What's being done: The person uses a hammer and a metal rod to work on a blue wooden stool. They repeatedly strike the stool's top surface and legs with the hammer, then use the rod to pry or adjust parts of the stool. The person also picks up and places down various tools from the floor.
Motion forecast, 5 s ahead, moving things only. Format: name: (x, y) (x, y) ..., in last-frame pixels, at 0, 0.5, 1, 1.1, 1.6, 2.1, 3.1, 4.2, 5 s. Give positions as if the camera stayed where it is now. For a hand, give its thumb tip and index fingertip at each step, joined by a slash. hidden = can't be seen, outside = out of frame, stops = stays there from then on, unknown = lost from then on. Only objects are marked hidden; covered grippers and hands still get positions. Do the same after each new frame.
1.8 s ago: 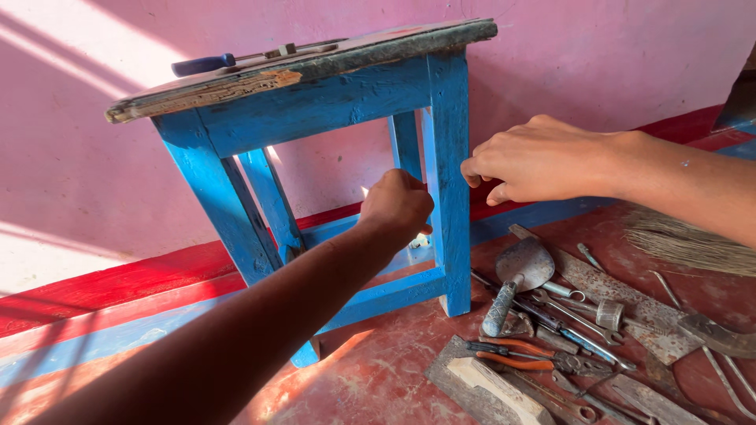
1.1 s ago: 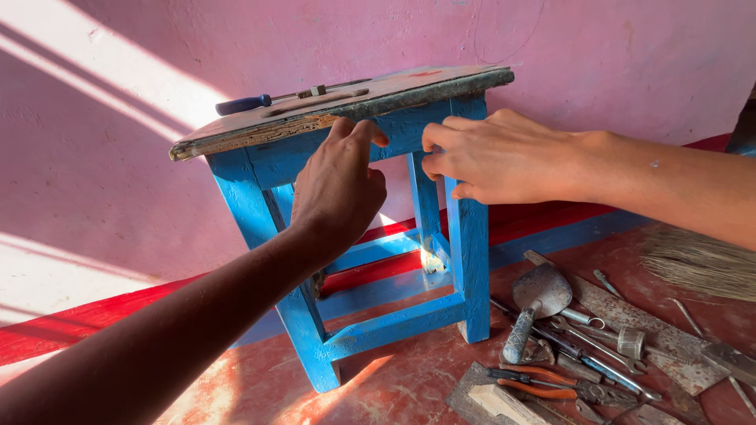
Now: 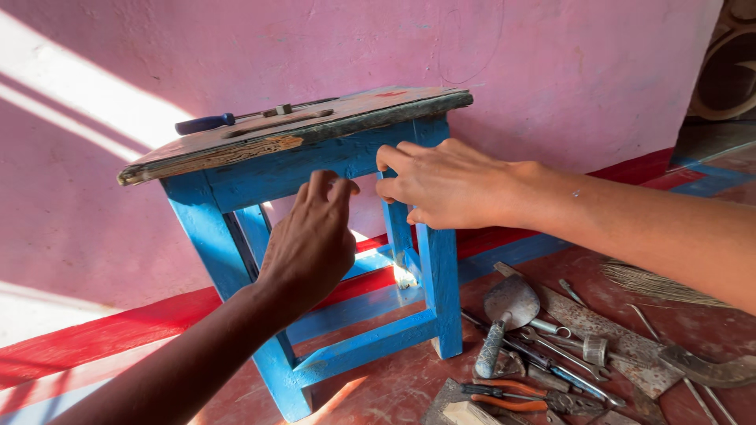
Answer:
left hand: (333, 233)/(349, 197) (341, 238)/(348, 192) (344, 254)/(346, 199) (345, 255)/(346, 199) (344, 260)/(363, 206) (358, 247)/(385, 192) (317, 195)/(318, 127) (340, 144)/(325, 122) (303, 93)/(286, 47)
right hand: (414, 222)/(391, 197) (418, 220)/(390, 186) (421, 220)/(393, 184) (421, 220)/(396, 186) (420, 214)/(397, 184) (424, 224)/(388, 180) (380, 179)/(342, 117) (340, 121)/(368, 135) (318, 123)/(338, 93)

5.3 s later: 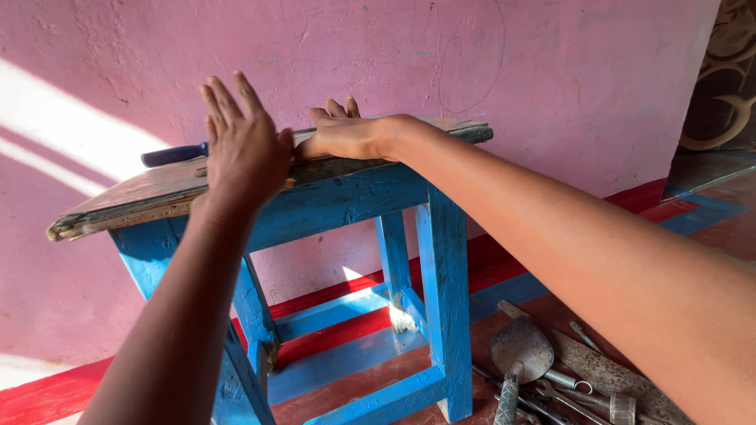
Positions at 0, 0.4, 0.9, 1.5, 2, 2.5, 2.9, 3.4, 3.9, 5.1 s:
rusty open-end wrench: hidden hidden hidden (274, 142) (286, 141) (288, 127) (293, 118) (279, 110) (259, 98) (280, 109)
left hand: (288, 135)/(231, 72) (273, 135)/(196, 72) (263, 143)/(248, 165) (247, 153)/(241, 147) (228, 159)/(231, 113) (232, 142)/(218, 109) (226, 118)/(230, 105) (196, 100)/(202, 93) (162, 96)/(159, 90) (194, 108)/(201, 103)
right hand: (289, 154)/(317, 113) (278, 150)/(319, 98) (259, 142)/(268, 138) (287, 146)/(303, 147) (312, 143)/(318, 142) (312, 129)/(318, 120) (310, 118)/(316, 116) (303, 107)/(323, 98) (294, 108)/(319, 104) (298, 114)/(315, 109)

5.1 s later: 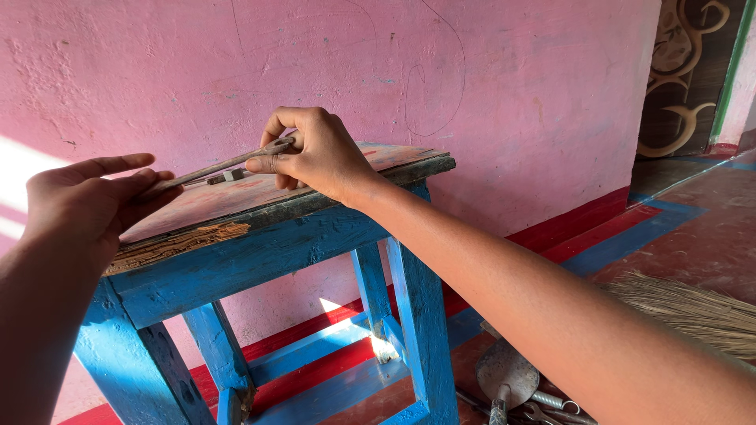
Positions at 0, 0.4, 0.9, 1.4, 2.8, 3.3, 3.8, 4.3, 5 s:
rusty open-end wrench: (215, 169) (222, 173) (229, 175) (240, 171) (241, 174) (232, 178) (273, 131) (374, 139) (457, 161)
left hand: (137, 166)/(146, 160) (153, 173)/(158, 163) (189, 192)/(181, 170) (198, 194)/(193, 187) (195, 191)/(196, 193) (185, 197)/(191, 198) (238, 129)/(226, 112) (356, 152)/(322, 107) (442, 173)/(455, 160)
right hand: (249, 165)/(267, 157) (256, 171)/(269, 162) (258, 175)/(271, 164) (255, 171)/(272, 164) (269, 165)/(289, 165) (281, 165)/(296, 162) (329, 130)/(337, 135) (427, 133)/(421, 125) (502, 160)/(491, 148)

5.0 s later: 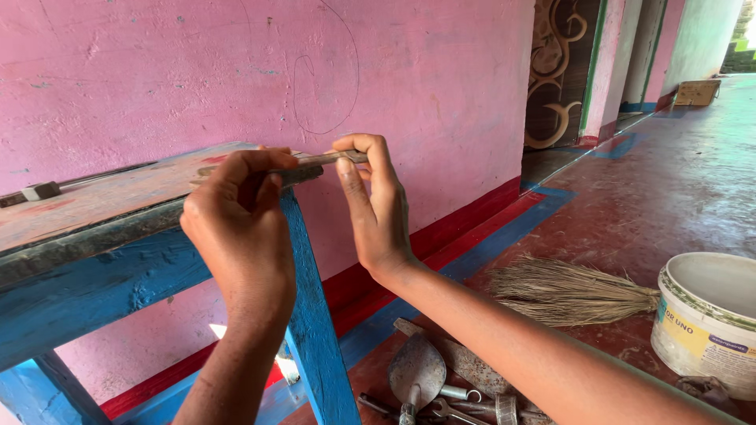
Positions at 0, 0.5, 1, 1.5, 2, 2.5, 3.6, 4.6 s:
rusty open-end wrench: (289, 163) (300, 175) (353, 204) (405, 262) (422, 307) (417, 344) hidden hidden
left hand: (271, 179)/(285, 161) (299, 185)/(313, 174) (346, 227)/(357, 216) (406, 305)/(399, 260) (417, 346)/(418, 303) (423, 389)/(412, 343) (400, 403)/(408, 364) outside/(383, 377)
right hand: (343, 159)/(337, 144) (356, 180)/(353, 165) (397, 196)/(387, 187) (441, 250)/(437, 242) (453, 302)/(453, 296) (444, 347)/(451, 330) (458, 356)/(447, 345) (467, 365)/(447, 346)

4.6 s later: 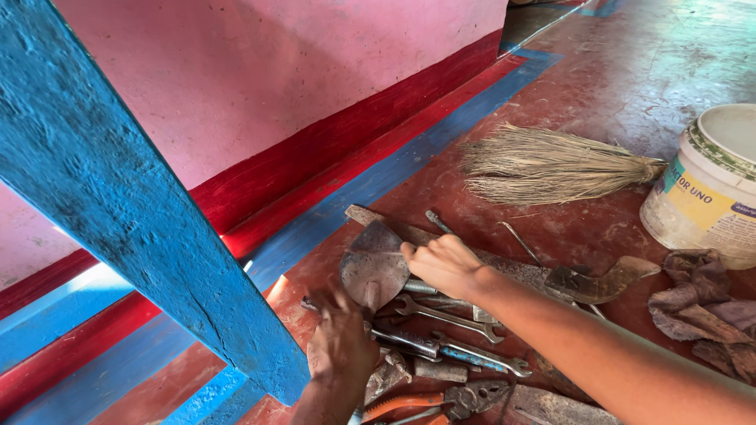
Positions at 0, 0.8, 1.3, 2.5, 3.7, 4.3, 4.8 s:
round-bladed trowel: (369, 297) (337, 282) (337, 278) (345, 271) (340, 277) (337, 264) (338, 264)
dark tubular socket wrench: (384, 335) (384, 335) (384, 335) (384, 335) (365, 311) (371, 280) (387, 293)
left hand: (362, 344)/(328, 282) (335, 311)/(328, 311) (345, 304)/(329, 298) (366, 331)/(349, 268) (348, 319)/(307, 272) (340, 294)/(313, 258) (349, 299)/(317, 269)
right hand: (436, 260)/(411, 238) (386, 321)/(412, 307) (381, 310)/(403, 303) (446, 267)/(414, 240) (385, 338)/(380, 299) (426, 273)/(400, 256) (437, 300)/(439, 279)

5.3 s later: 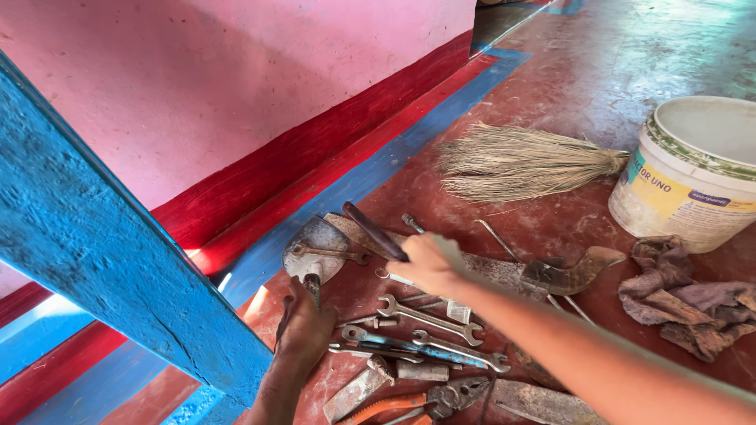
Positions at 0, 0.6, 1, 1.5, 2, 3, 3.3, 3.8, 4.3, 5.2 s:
round-bladed trowel: (312, 276) (312, 276) (313, 278) (312, 280) (308, 280) (302, 289) stops
dark tubular socket wrench: (377, 233) (366, 284) stops
slim metal rod with socket tip: (415, 224) (415, 224) (416, 233) (412, 237) (412, 234) (379, 274) (382, 279) (389, 283) stops
left hand: (334, 311)/(293, 278) (337, 316)/(299, 281) (339, 313)/(304, 282) (342, 322)/(313, 287) (340, 324)/(303, 287) (328, 347)/(303, 292) (324, 341)/(310, 292) (324, 366)/(324, 311) (331, 398)/(341, 353) outside
right hand: (394, 265)/(412, 272) (424, 242)/(420, 247) (439, 270)/(418, 236) (426, 272)/(427, 258) (445, 264)/(422, 239) (405, 265)/(383, 271) (407, 279)/(393, 282) (413, 293)/(420, 293) (370, 381)/(355, 335) (330, 400)/(319, 388)

